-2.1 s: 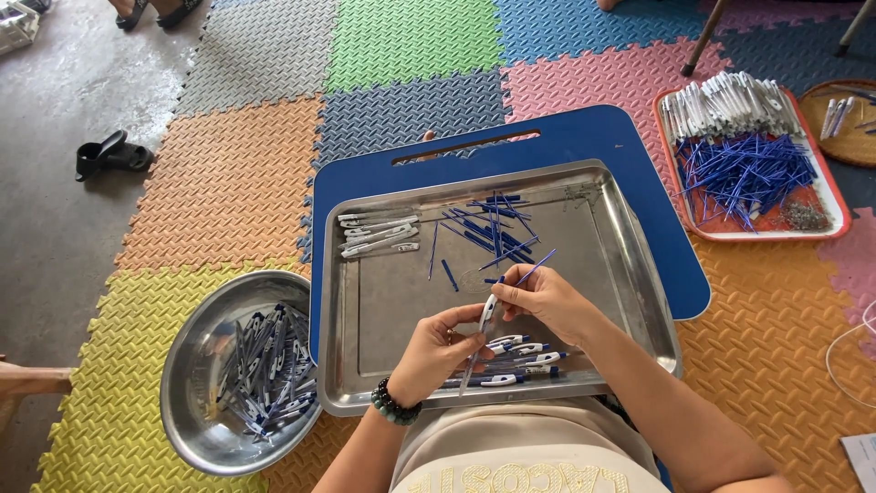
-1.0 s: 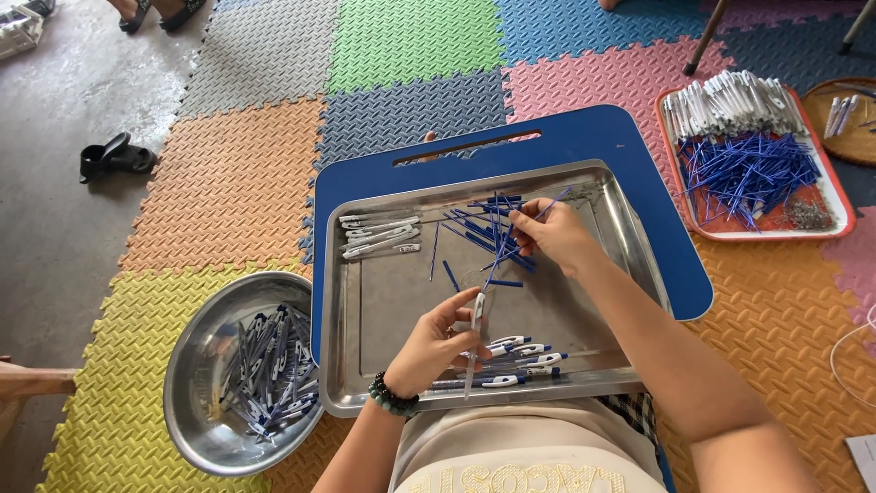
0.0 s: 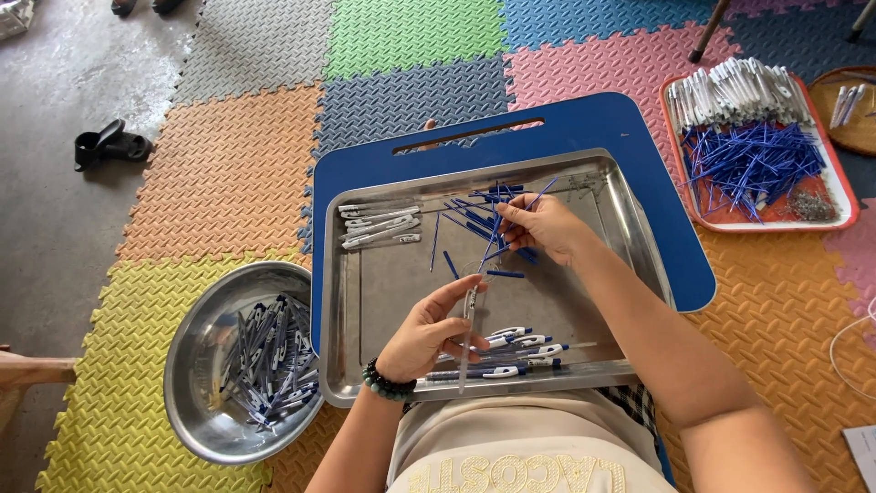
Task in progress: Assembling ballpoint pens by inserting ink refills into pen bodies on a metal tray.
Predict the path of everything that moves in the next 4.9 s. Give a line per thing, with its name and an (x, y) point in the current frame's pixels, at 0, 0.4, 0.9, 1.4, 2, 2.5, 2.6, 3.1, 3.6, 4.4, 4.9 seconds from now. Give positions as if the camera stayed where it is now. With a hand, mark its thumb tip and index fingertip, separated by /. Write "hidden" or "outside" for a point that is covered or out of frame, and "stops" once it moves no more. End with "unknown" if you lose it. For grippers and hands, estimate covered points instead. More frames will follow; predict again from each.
clear pen barrel with white clip: (467, 337) (466, 337) (461, 342) (468, 343) (470, 340) (466, 324) (463, 327) (454, 319) (439, 328) (436, 307) (356, 242)
thin blue rod: (538, 197) (532, 195) (515, 246) (513, 261) (510, 261) (501, 259) (500, 260) (495, 264) (528, 247) (546, 232) (603, 157)
blue ink refill: (489, 246) (487, 246) (492, 250) (511, 241) stops
left hand: (467, 325)/(476, 277) (468, 323)/(479, 278) (468, 322)/(475, 277) (481, 322)/(489, 276) (479, 312)/(495, 299) (476, 301)/(488, 301) (476, 301)/(489, 302) (469, 299)/(484, 301) (448, 291)/(459, 281) (441, 285)/(446, 268) (365, 251)/(366, 235)
right hand: (500, 202)/(508, 213) (494, 202)/(501, 213) (495, 239)/(500, 247) (492, 258)/(487, 270) (511, 263)/(502, 269) (500, 286)/(491, 285) (500, 288)/(491, 286) (500, 295)/(490, 292) (529, 265)/(520, 258) (545, 247)/(537, 242) (586, 183)/(588, 177)

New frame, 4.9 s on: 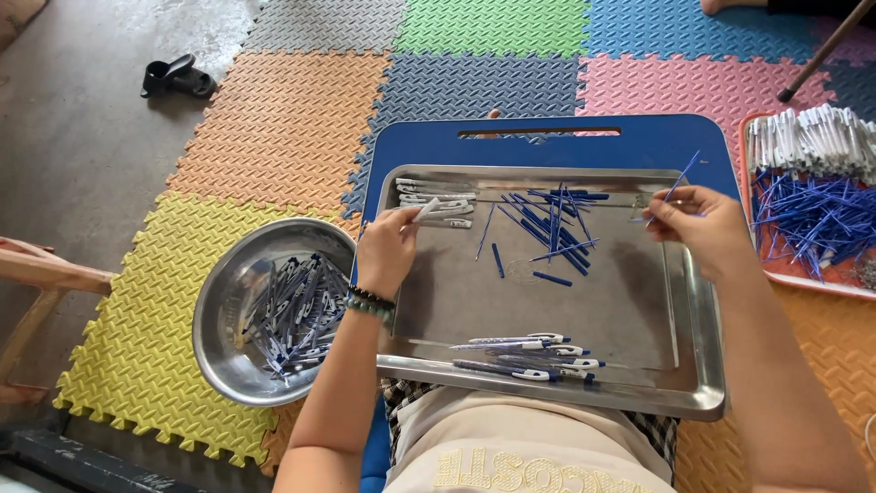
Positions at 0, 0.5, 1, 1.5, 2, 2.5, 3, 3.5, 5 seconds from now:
clear pen barrel with white clip: (413, 216) (435, 229) (419, 233) stops
thin blue rod: (677, 182) (684, 159) (578, 243) (547, 245) (554, 278) (568, 294) (574, 288) (579, 293) (591, 271)
clear pen barrel with white clip: (509, 340) (509, 340) (511, 336) (512, 332) (513, 329) (499, 313) (515, 313) (514, 310) (524, 331)
left hand: (415, 228)/(420, 212) (425, 231)/(434, 225) (516, 339)/(518, 326) (517, 341)/(514, 339) (513, 331)/(516, 325) (505, 294)/(508, 274) (520, 308)/(522, 278) (516, 309)/(518, 274) (531, 331)/(535, 300)
right hand: (654, 205)/(655, 200) (667, 174)/(674, 184) (579, 258)/(575, 247) (547, 271)/(555, 273) (555, 300)/(546, 293) (558, 307)/(551, 300) (533, 297)/(535, 292) (533, 300)/(541, 293) (542, 276)/(539, 284)

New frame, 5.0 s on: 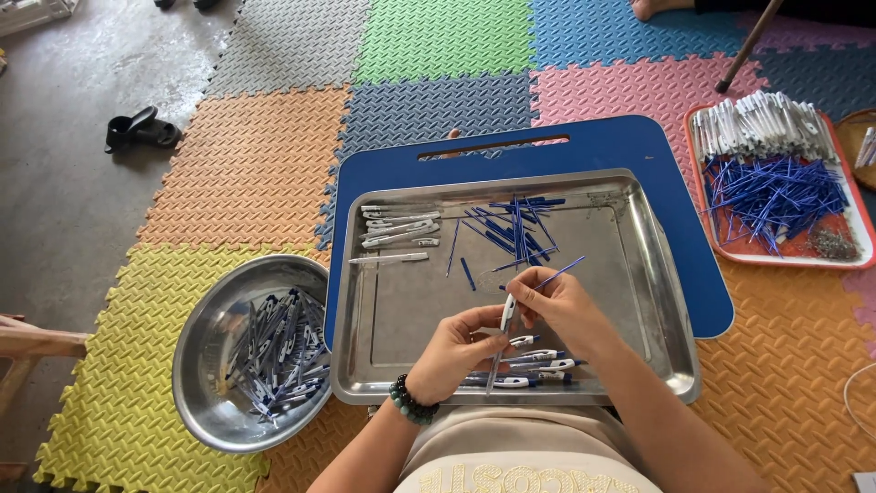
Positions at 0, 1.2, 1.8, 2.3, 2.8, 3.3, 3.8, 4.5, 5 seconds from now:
thin blue rod: (556, 274) (566, 272) (562, 275) (562, 273) (578, 235) hidden hidden (520, 287) (634, 184)
clear pen barrel with white clip: (501, 341) (491, 340) (488, 342) (490, 343) (482, 350) (482, 350) (466, 344) (459, 346) (413, 276)
blue pen plunger: hidden (514, 285) (512, 285) (513, 284) (533, 250) (490, 272) stops
left hand: (507, 340)/(508, 309) (496, 340)/(502, 311) (494, 341)/(500, 310) (494, 343)/(500, 312) (488, 351)/(496, 318) (485, 335)/(489, 305) (477, 317)/(487, 312) (472, 318)/(480, 315) (411, 280)/(416, 273)
right hand: (511, 285)/(510, 293) (521, 279)/(509, 280) (517, 285)/(507, 282) (513, 286)/(511, 290) (532, 239)/(531, 244) (503, 277)/(485, 283) (508, 296)/(491, 301) (522, 284)/(507, 286) (615, 197)/(617, 197)

